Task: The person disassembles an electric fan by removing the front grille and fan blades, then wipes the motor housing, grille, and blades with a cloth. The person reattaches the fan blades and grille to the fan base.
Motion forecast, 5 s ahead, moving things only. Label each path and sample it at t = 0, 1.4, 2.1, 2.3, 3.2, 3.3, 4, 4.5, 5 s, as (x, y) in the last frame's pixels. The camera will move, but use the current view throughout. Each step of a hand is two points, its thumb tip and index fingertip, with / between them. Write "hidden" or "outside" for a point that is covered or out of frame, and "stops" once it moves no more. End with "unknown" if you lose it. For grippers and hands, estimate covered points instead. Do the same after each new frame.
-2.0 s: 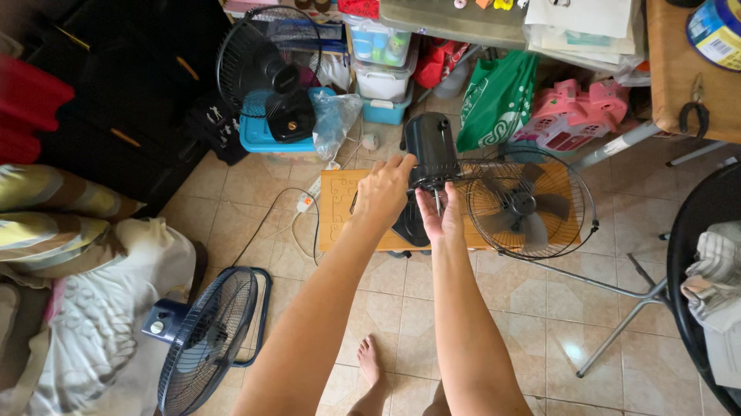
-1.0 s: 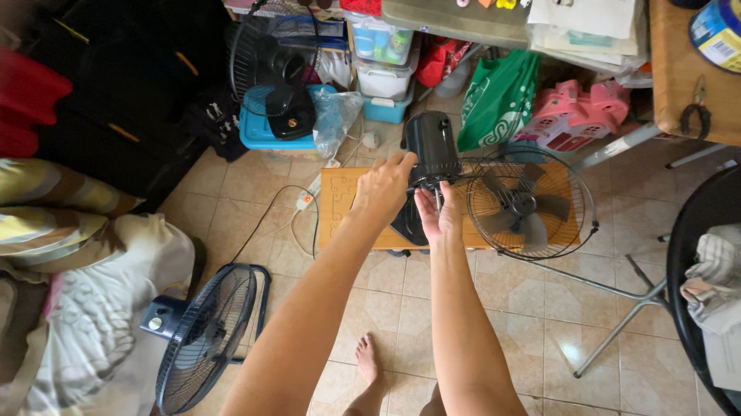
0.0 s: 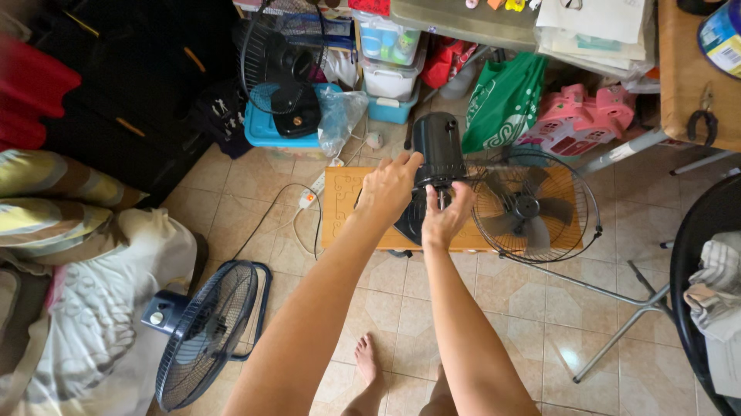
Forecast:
right hand: (433, 187)/(454, 184) (434, 192)/(448, 187) (448, 196)/(450, 192) (445, 203)/(440, 196) (445, 213)/(440, 198) (440, 216)/(432, 199) (435, 219)/(429, 210) (448, 215)/(448, 195) (429, 217)/(425, 208)

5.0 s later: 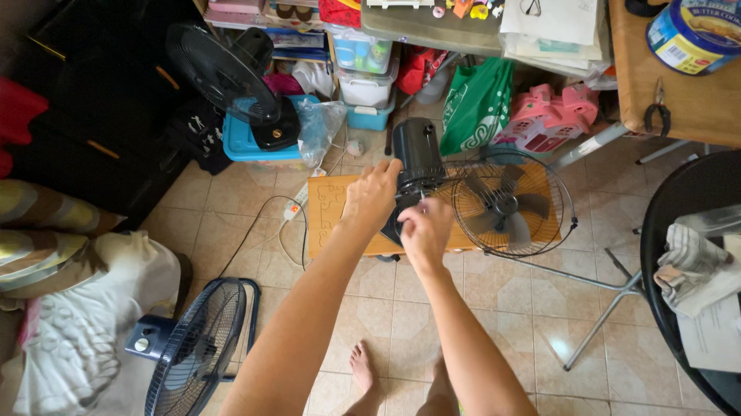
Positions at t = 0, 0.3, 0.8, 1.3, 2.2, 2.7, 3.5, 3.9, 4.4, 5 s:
right hand: (413, 217)/(408, 210) (414, 214)/(412, 213) (431, 194)/(430, 195) (424, 199)/(432, 192) (436, 203)/(436, 196) (436, 202)/(437, 197) (426, 201)/(437, 194) (428, 193)/(425, 193) (422, 193)/(428, 192) (434, 195)/(427, 198)

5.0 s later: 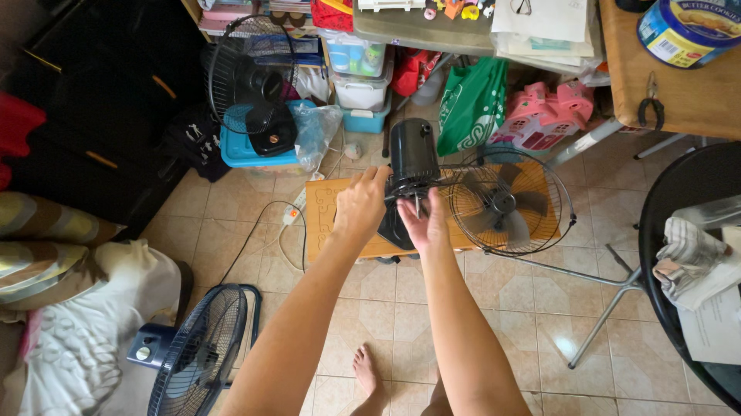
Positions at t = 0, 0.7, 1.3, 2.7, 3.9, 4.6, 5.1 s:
black wire rear fan grille: (413, 187) (412, 188) (411, 191) (410, 219) (527, 183) (497, 194) (545, 183)
black plastic grille lock nut: (416, 194) (418, 198) (429, 200) (440, 215) hidden hidden hidden
left hand: (376, 189)/(387, 174) (372, 190)/(384, 174) (372, 189)/(385, 175) (375, 218)/(384, 201) (485, 209)/(483, 209) (460, 227)/(442, 222) (615, 219)/(615, 206)
right hand: (430, 195)/(424, 199) (444, 190)/(433, 192) (441, 193)/(430, 195) (446, 223)/(437, 228) (526, 235)/(515, 217) (512, 251)/(504, 230) outside

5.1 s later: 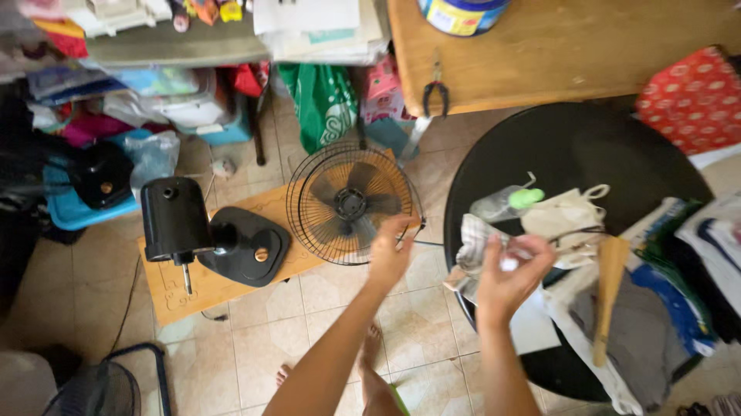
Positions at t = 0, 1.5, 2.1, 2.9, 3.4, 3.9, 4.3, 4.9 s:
white-grey cleaning cloth: (477, 252) (387, 223) (331, 215) (374, 250) (365, 248) (329, 230) (327, 230) (318, 222)
clear spray bottle with green cap: (505, 203) (431, 255) (412, 279) (413, 233) (427, 238) (392, 280) (397, 265) (387, 282)
left hand: (410, 236)/(409, 221) (354, 259)/(325, 221) (297, 250)/(330, 230) (305, 227)/(316, 212) (332, 252)/(351, 235) (278, 234)/(314, 224) (274, 232)/(310, 222) (248, 221)/(297, 212)
right hand: (487, 239)/(516, 237) (414, 237)/(418, 207) (364, 268)/(376, 243) (372, 257)/(350, 239) (373, 223)/(381, 210) (351, 269)/(364, 208) (362, 261)/(395, 198) (346, 287)/(350, 245)

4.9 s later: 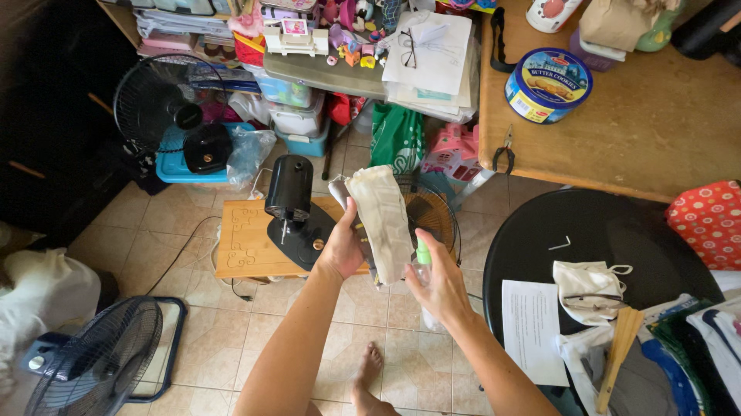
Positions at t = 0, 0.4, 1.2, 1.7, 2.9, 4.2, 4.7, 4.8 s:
white-grey cleaning cloth: (379, 223) (377, 228) (392, 233) (388, 234) (311, 219) (278, 191) (322, 224) (297, 236)
clear spray bottle with green cap: (427, 281) (421, 273) (542, 242) (539, 268) stops
left hand: (349, 198)/(377, 205) (349, 204)/(378, 210) (391, 230)/(392, 219) (389, 235)/(391, 225) (244, 200)/(246, 191) (228, 185)/(239, 178) (281, 191)/(256, 163) (282, 191)/(258, 164)
right hand: (406, 265)/(419, 234) (400, 253)/(414, 220) (529, 231)/(574, 229) (548, 243)/(604, 257) (312, 218)/(312, 199) (284, 195)/(276, 186) (324, 233)/(328, 218) (300, 236)/(298, 232)

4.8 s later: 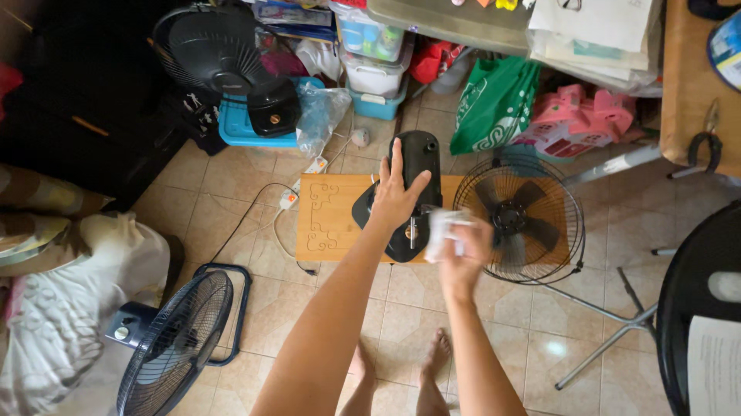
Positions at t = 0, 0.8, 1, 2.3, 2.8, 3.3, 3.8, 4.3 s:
white-grey cleaning cloth: (446, 233) (403, 235) (394, 229) (446, 229) (402, 211) (397, 218) (399, 220) (383, 225)
left hand: (427, 176)/(392, 139) (424, 177)/(388, 140) (425, 170)/(390, 138) (378, 169)/(372, 162) (392, 191)/(386, 163) (388, 193)/(386, 162) (388, 197)/(388, 168) (386, 197)/(384, 168)
right hand: (448, 233)/(448, 228) (407, 227)/(406, 217) (397, 223)/(388, 211) (452, 231)/(457, 212) (406, 201)/(403, 192) (371, 225)/(373, 210) (395, 223)/(394, 214) (415, 192)/(413, 186)

